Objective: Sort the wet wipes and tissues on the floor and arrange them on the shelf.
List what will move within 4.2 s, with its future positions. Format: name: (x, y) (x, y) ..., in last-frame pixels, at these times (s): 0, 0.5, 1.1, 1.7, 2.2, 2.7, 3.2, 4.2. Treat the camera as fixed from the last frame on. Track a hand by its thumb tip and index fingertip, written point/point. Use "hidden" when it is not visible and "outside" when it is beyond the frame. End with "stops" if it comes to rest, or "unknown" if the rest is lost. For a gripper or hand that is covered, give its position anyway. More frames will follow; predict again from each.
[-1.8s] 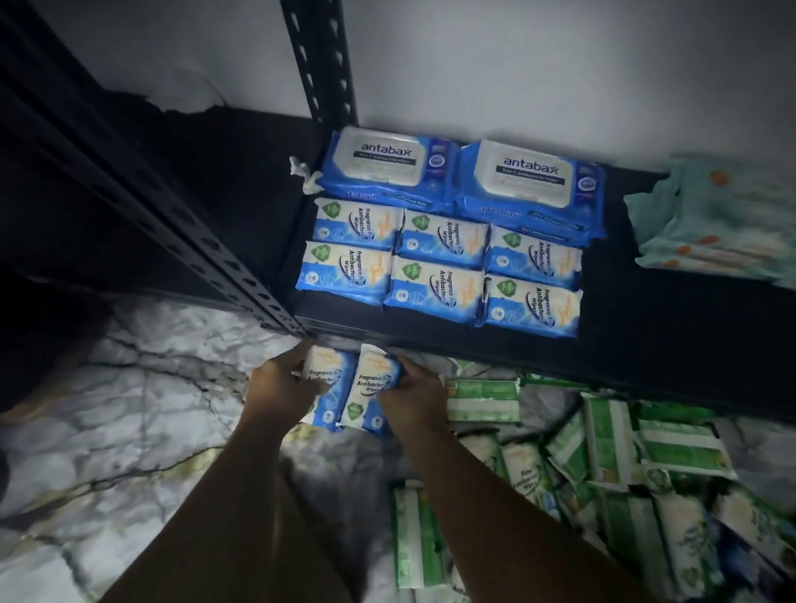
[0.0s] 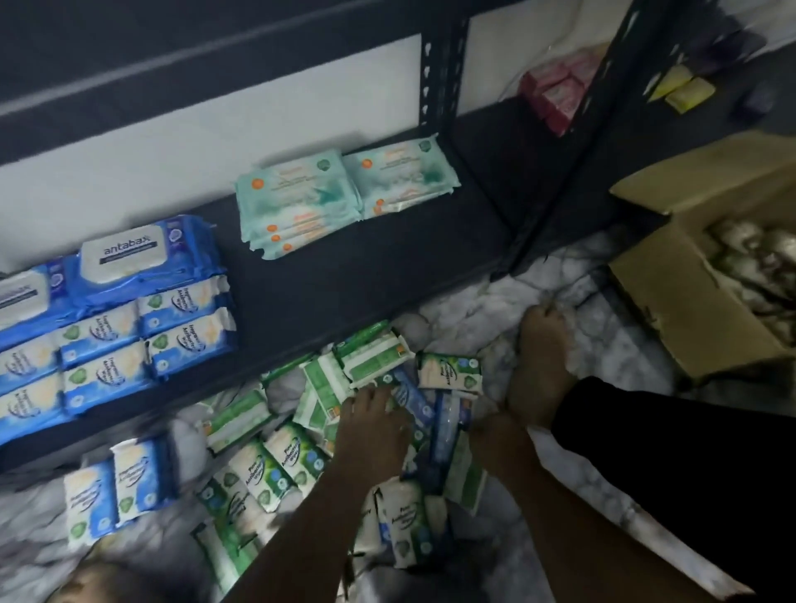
small blue wipes pack: (412, 400) (412, 400) (415, 409) (396, 431) outside outside outside (92, 592)
small blue wipes pack: (448, 425) (448, 411) (448, 413) (447, 403) (356, 477) (296, 506) (250, 560) (159, 561)
left hand: (403, 437)/(397, 432) (376, 431)/(399, 390) (385, 400)/(403, 375) (377, 424)/(386, 410) (182, 493)/(186, 489) (192, 575)/(152, 523) outside/(118, 575) (100, 595)/(87, 549)
right hand: (475, 428)/(480, 434) (438, 414)/(469, 410) (438, 416)/(459, 410) (456, 402)/(458, 379) (370, 446)/(329, 463) (286, 532)/(285, 463) (245, 577)/(231, 513) (151, 566)/(159, 529)

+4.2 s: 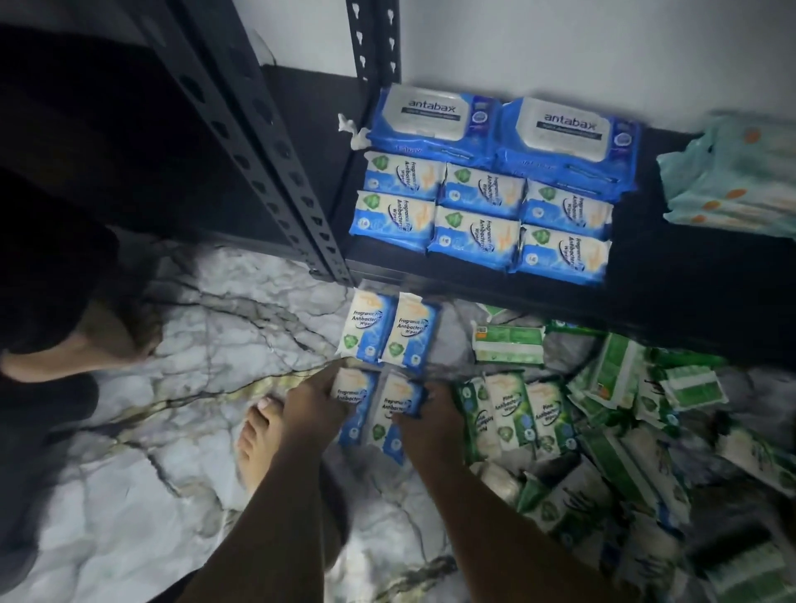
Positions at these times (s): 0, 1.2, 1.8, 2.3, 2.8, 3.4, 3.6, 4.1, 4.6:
small blue wipes pack: hidden hidden hidden hidden (617, 518) (564, 506) (515, 515) (454, 477) (382, 458)
small blue wipes pack: hidden hidden hidden hidden hidden (750, 588) (711, 577) (659, 521) (527, 508)
left hand: (347, 407)/(350, 362) (488, 459)/(483, 414) (612, 588)/(610, 532) (619, 591)/(608, 541) (630, 540)/(631, 505) (554, 531)/(581, 490) (506, 546)/(536, 522) (442, 532)/(442, 487) (391, 505)/(369, 434)
right hand: (394, 417)/(413, 391) (671, 527)/(662, 529) (705, 568)/(692, 561) (689, 517)/(690, 531) (700, 539)/(730, 503) (771, 600)/outside (767, 602)/(759, 594) (698, 602)/(709, 555) (541, 575)/(550, 492)

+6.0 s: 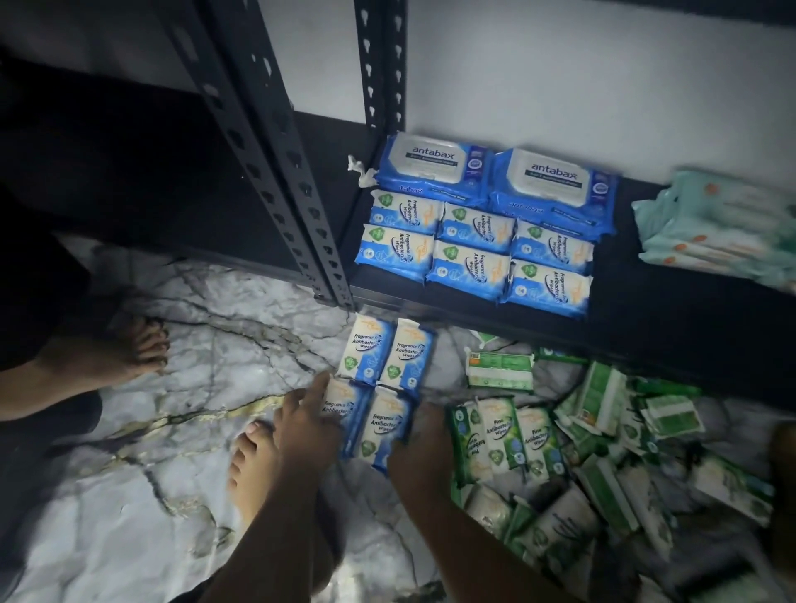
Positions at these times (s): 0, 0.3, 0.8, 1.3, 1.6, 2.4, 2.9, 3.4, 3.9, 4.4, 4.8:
small green wipes pack: hidden hidden (573, 534) (573, 534) (585, 521) (663, 508) (772, 420) (696, 297) (706, 281) (732, 284) (732, 284)
small green wipes pack: hidden hidden (656, 512) (656, 512) (647, 494) (789, 541) outside (793, 331) (766, 305) stops
left hand: (331, 423)/(325, 373) (376, 439)/(370, 405) (540, 509)/(525, 465) (584, 532)/(557, 507) (620, 572)/(566, 488) (660, 555)/(654, 472) (739, 414)/(730, 365) (681, 297)/(654, 272) (672, 280)/(651, 262) (678, 302)/(669, 266) (632, 410)/(610, 389)
right hand: (397, 439)/(406, 413) (503, 492)/(505, 460) (731, 579)/(721, 542) (714, 579)/(715, 578) (655, 529)/(664, 492) (757, 544)/(795, 508) outside (795, 332)/outside (775, 306)/(788, 323) outside (762, 490)/(765, 463)

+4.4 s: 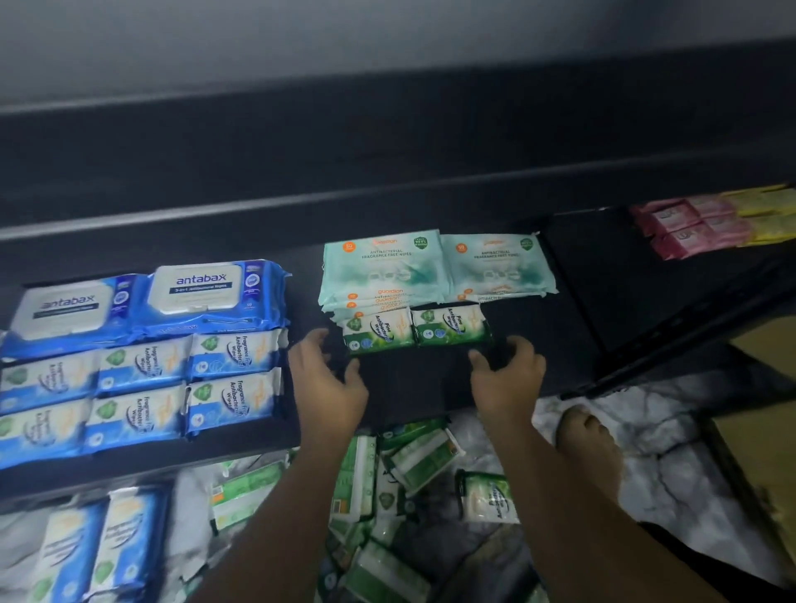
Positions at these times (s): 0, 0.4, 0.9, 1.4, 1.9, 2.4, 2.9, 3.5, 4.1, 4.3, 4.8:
small green wipes pack: (354, 476) (354, 476) (356, 466) (355, 504) (405, 531) (435, 570) (465, 472) (448, 320) stops
small green wipes pack: (488, 499) (488, 499) (475, 495) (487, 480) (570, 482) (613, 500) (591, 443) (541, 319) (519, 316) stops
left hand: (354, 363)/(330, 335) (354, 491)/(338, 472) (381, 495)/(336, 481) (350, 528)/(346, 500) (387, 532)/(377, 533) (475, 582)/(463, 531) (462, 471)/(421, 498) (440, 321)/(426, 327) (447, 318)/(420, 316) (441, 310)/(412, 311) (356, 528)/(359, 534)
right hand: (474, 351)/(505, 340) (497, 507)/(496, 474) (474, 523)/(484, 473) (470, 517)/(500, 482) (574, 507)/(602, 464) (623, 518)/(684, 500) (604, 455)/(642, 459) (545, 317)/(569, 316) (525, 315)/(545, 312) (524, 314)/(563, 301) (570, 440)/(564, 453)

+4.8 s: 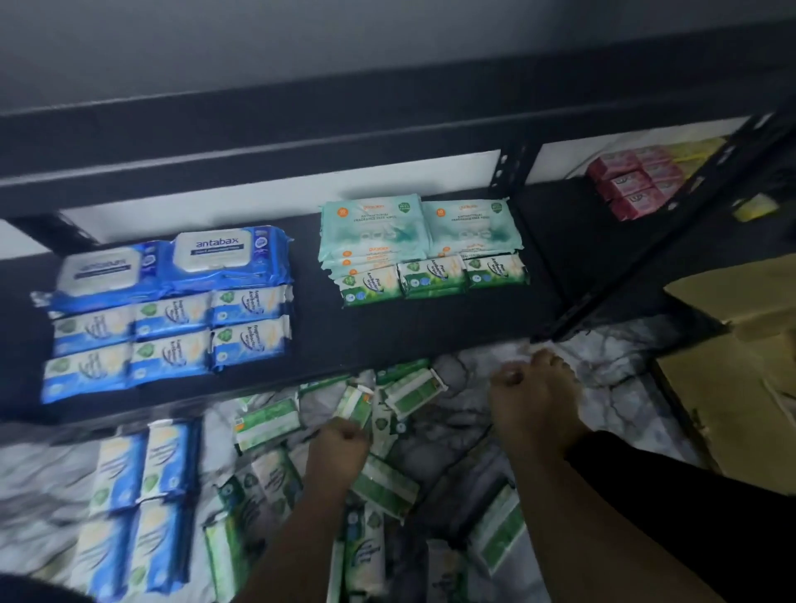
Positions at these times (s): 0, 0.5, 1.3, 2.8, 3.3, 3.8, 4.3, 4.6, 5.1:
small green wipes pack: (364, 547) (364, 547) (366, 535) (371, 548) (384, 483) (371, 448) (352, 297) (367, 285) (369, 280)
small green wipes pack: (446, 572) (446, 572) (443, 587) (502, 416) (505, 427) (491, 407) (457, 297) (496, 269) (494, 265)
left hand: (356, 436)/(359, 441) (360, 547)/(340, 547) (390, 545)/(338, 519) (358, 470)/(356, 475) (379, 474)/(378, 452) (369, 443)/(349, 450) (344, 289)/(321, 285) (352, 279)/(335, 276) (354, 274)/(335, 273)
right hand: (527, 360)/(523, 373) (475, 541)/(475, 535) (427, 557)/(453, 566) (517, 425)/(519, 417) (513, 453)/(544, 449) (494, 422)/(531, 419) (460, 301)/(481, 302) (495, 267)/(515, 271) (496, 255)/(508, 257)

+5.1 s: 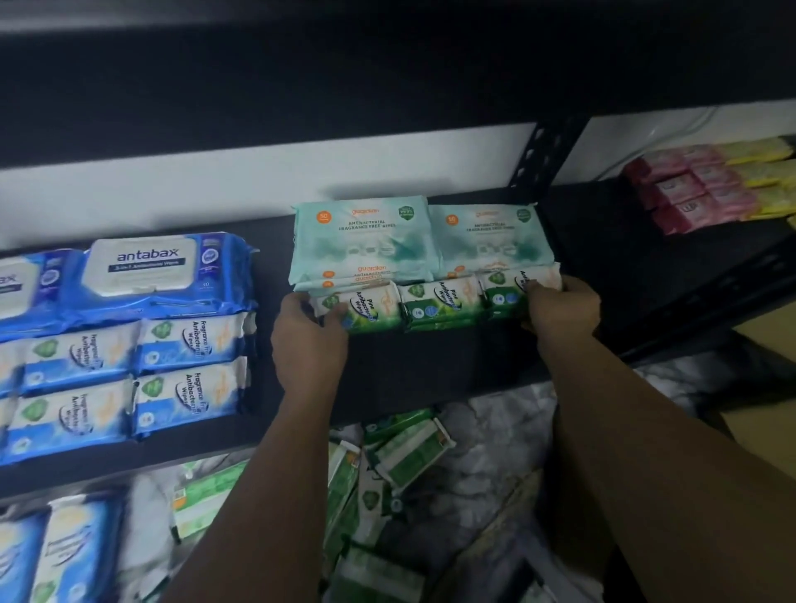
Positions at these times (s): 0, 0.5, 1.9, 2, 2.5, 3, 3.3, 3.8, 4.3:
small green wipes pack: hidden hidden hidden outside outside outside outside (354, 461) (370, 371)
small green wipes pack: (377, 578) (377, 578) (361, 567) (365, 563) outside outside (516, 544) (532, 354) (477, 342)
left hand: (338, 301)/(312, 299) (311, 334)/(300, 328) outside outside outside outside outside/(246, 594) (341, 424)/(316, 406) (354, 362)/(342, 371)
right hand: (525, 278)/(538, 279) (559, 294)/(599, 313) outside/(375, 543) outside/(377, 549) outside outside outside/(627, 568) (578, 375)/(623, 337) (505, 342)/(523, 344)

